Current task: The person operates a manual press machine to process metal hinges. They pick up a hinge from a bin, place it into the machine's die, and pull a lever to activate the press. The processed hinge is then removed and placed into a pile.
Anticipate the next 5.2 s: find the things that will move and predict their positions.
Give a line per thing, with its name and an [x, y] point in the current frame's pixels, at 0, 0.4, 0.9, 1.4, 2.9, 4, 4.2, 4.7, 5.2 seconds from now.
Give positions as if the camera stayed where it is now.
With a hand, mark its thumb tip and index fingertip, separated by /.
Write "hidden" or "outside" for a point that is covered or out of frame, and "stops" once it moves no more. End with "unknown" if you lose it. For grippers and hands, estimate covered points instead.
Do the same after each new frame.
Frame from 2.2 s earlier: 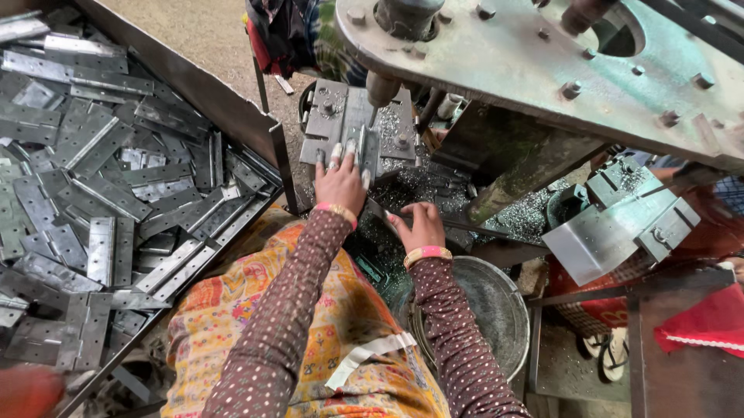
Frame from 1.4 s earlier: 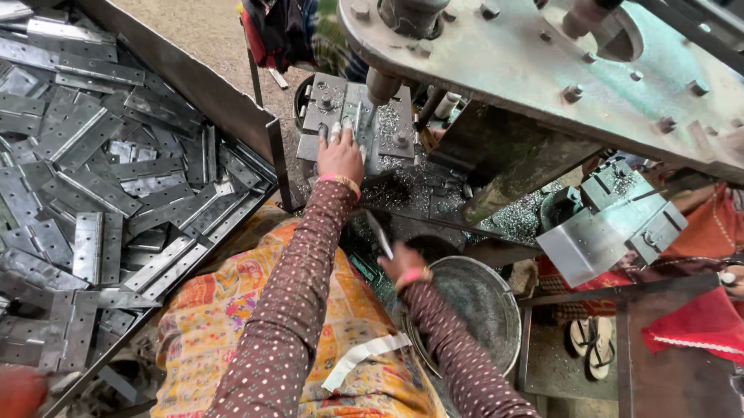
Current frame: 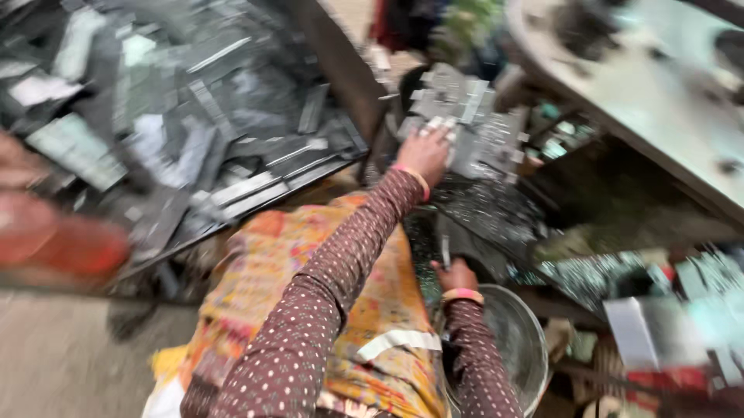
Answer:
metal press lever: [444, 244] [450, 229] [451, 231] [446, 224] [450, 226] [441, 231] [449, 212] [457, 222] [455, 223]
steel hinge: [201, 157] [177, 136] [283, 101] [442, 136] [471, 127] [478, 102] [468, 117] [473, 137] [450, 142]
left hand: [446, 155]/[448, 142] [218, 158]/[194, 137] [273, 121]/[272, 113] [449, 158]/[431, 130] [455, 155]/[453, 146] [458, 136]/[452, 135] [447, 163]/[436, 166] [477, 163]/[468, 161] [451, 165]/[438, 140]
right hand: [432, 262]/[452, 268] [444, 256]/[465, 259] [444, 255]/[462, 257] [438, 252]/[458, 254] [442, 253]/[463, 255] [432, 257]/[449, 261] [454, 227]/[472, 231] [478, 213]/[498, 216] [465, 220]/[483, 221]

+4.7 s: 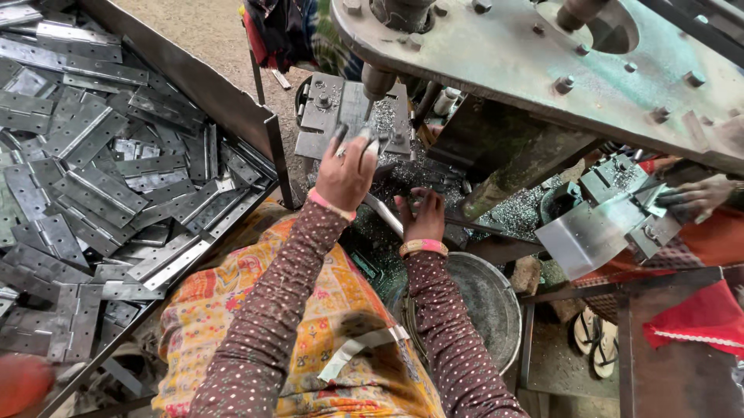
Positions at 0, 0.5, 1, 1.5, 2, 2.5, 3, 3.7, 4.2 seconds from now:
metal press lever: [382, 211] [382, 213] [381, 219] [380, 227] [383, 215] [382, 209] [385, 208] [396, 211] [391, 212]
steel hinge: [358, 131] [345, 141] [356, 125] [351, 122] [355, 119] [358, 110] [359, 102] [358, 95] [358, 95]
left hand: [374, 152]/[366, 153] [356, 161]/[338, 143] [357, 158]/[353, 149] [350, 150]/[342, 140] [353, 149]/[350, 143] [358, 142]/[355, 141] [354, 139]/[353, 141] [244, 211]/[244, 199] [160, 267]/[160, 264]
right hand: [396, 196]/[416, 192] [389, 207]/[407, 201] [379, 244]/[398, 235] [381, 249]/[396, 242] [385, 242]/[402, 236] [385, 238]/[405, 232] [386, 238]/[407, 231] [397, 237]/[416, 236] [392, 237]/[414, 235]

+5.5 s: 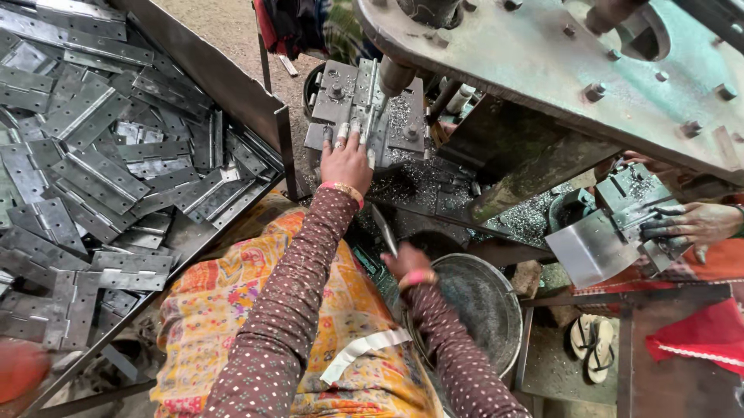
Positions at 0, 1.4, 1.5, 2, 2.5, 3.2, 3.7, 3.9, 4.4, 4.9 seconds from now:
metal press lever: [384, 230] [387, 215] [389, 207] [387, 213] [388, 216] [387, 211] [385, 219] [384, 220] [390, 210] [387, 210]
steel hinge: [365, 134] [372, 104] [372, 96] [368, 100] [366, 147] [367, 138] [367, 131] [367, 117] [374, 107] [370, 97]
left hand: [363, 158]/[360, 146] [366, 140]/[364, 140] [365, 132]/[361, 137] [360, 142]/[356, 136] [373, 166]/[370, 164] [365, 159]/[359, 152] [362, 157]/[358, 149] [365, 143]/[361, 132] [369, 142]/[368, 137] [364, 136]/[359, 137]
right hand: [381, 255]/[401, 255] [385, 244]/[408, 238] [389, 236]/[411, 234] [388, 229]/[407, 232] [400, 205]/[426, 199] [387, 223]/[410, 210] [386, 250]/[406, 238] [383, 250]/[402, 242] [389, 241]/[409, 235] [387, 238]/[407, 229]

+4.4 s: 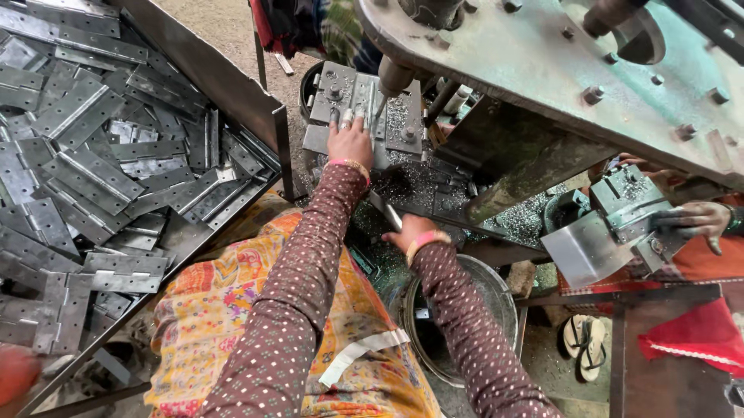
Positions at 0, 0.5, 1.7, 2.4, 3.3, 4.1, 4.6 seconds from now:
metal press lever: [386, 210] [383, 211] [394, 222] [383, 218] [388, 218] [384, 230] [381, 237]
steel hinge: [370, 108] [365, 98] [366, 100] [366, 100] [374, 77] hidden hidden
steel hinge: [63, 313] [63, 313] [13, 330] [363, 152] [368, 126] [372, 105] [367, 100]
left hand: [365, 142]/[363, 137] [360, 137]/[354, 137] [68, 323]/[49, 309] [370, 170]/[360, 154] [367, 147]/[361, 140] [368, 146]/[363, 144] [362, 135]/[359, 134]
right hand: [385, 242]/[405, 235] [383, 238]/[403, 229] [396, 246]/[417, 249] [381, 245]/[401, 237] [387, 244]/[407, 242] [379, 258]/[397, 254] [378, 260]/[393, 256]

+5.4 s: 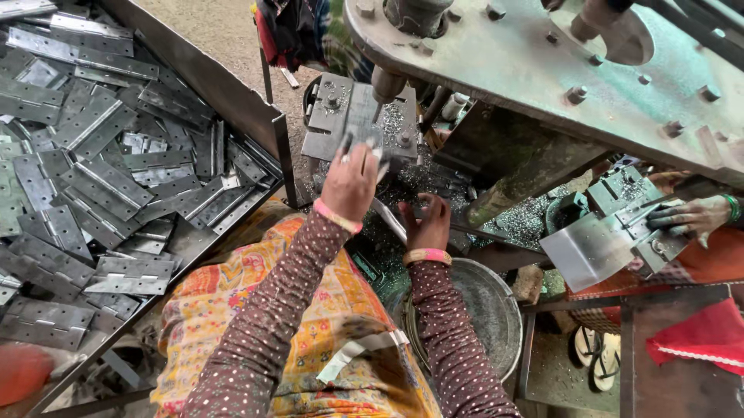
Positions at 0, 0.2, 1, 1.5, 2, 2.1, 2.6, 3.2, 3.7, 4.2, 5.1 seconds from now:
steel hinge: [364, 136] [359, 131] [361, 138] [364, 128] [364, 125] [363, 124] [367, 111] [367, 103] stops
steel hinge: [113, 187] [113, 187] [113, 187] [113, 187] [113, 187] [113, 187] [113, 187] [113, 187] [107, 194] [101, 201] [171, 169]
left hand: [386, 164]/[375, 159] [383, 146]/[378, 138] [362, 166]/[356, 155] [359, 160]/[357, 154] [358, 153]/[354, 150] [360, 153]/[356, 150] [361, 149]/[360, 145] [360, 138]/[358, 141] [366, 128]/[361, 128] [164, 209]/[123, 198] [167, 184]/[154, 156]
right hand: [401, 202]/[424, 195] [400, 202]/[423, 196] [379, 244]/[402, 222] [391, 242]/[410, 229] [388, 237]/[406, 226] [388, 242]/[404, 232] [387, 239]/[407, 230] [388, 240]/[408, 232] [395, 247]/[414, 245] [394, 244]/[418, 238] [389, 242]/[408, 236]

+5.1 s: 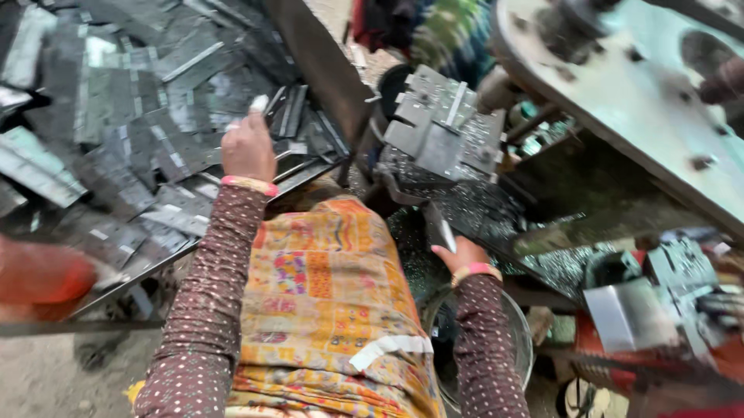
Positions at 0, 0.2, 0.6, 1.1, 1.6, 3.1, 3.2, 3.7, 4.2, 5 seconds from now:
metal press lever: [441, 226] [436, 222] [437, 218] [423, 242] [435, 237] [439, 219] [430, 235] [444, 223] [451, 231] [424, 243]
steel hinge: [260, 121] [394, 115] [449, 153] [452, 144] [458, 128] [466, 109] [467, 106] [455, 145] [472, 141] [457, 145]
left hand: [259, 134]/[257, 104] [390, 134]/[392, 121] [440, 182]/[429, 163] [437, 160]/[433, 149] [443, 154]/[440, 140] [444, 139]/[436, 140] [444, 136]/[437, 137] [432, 186]/[426, 184] [474, 154]/[470, 145] [436, 166]/[435, 153]
right hand: [435, 248]/[453, 248] [430, 244]/[449, 245] [428, 244]/[450, 241] [416, 266]/[432, 264] [428, 258]/[444, 262] [433, 247]/[453, 247] [421, 260]/[439, 259] [455, 220]/[472, 225] [476, 218]/[494, 219] [418, 262]/[436, 261]

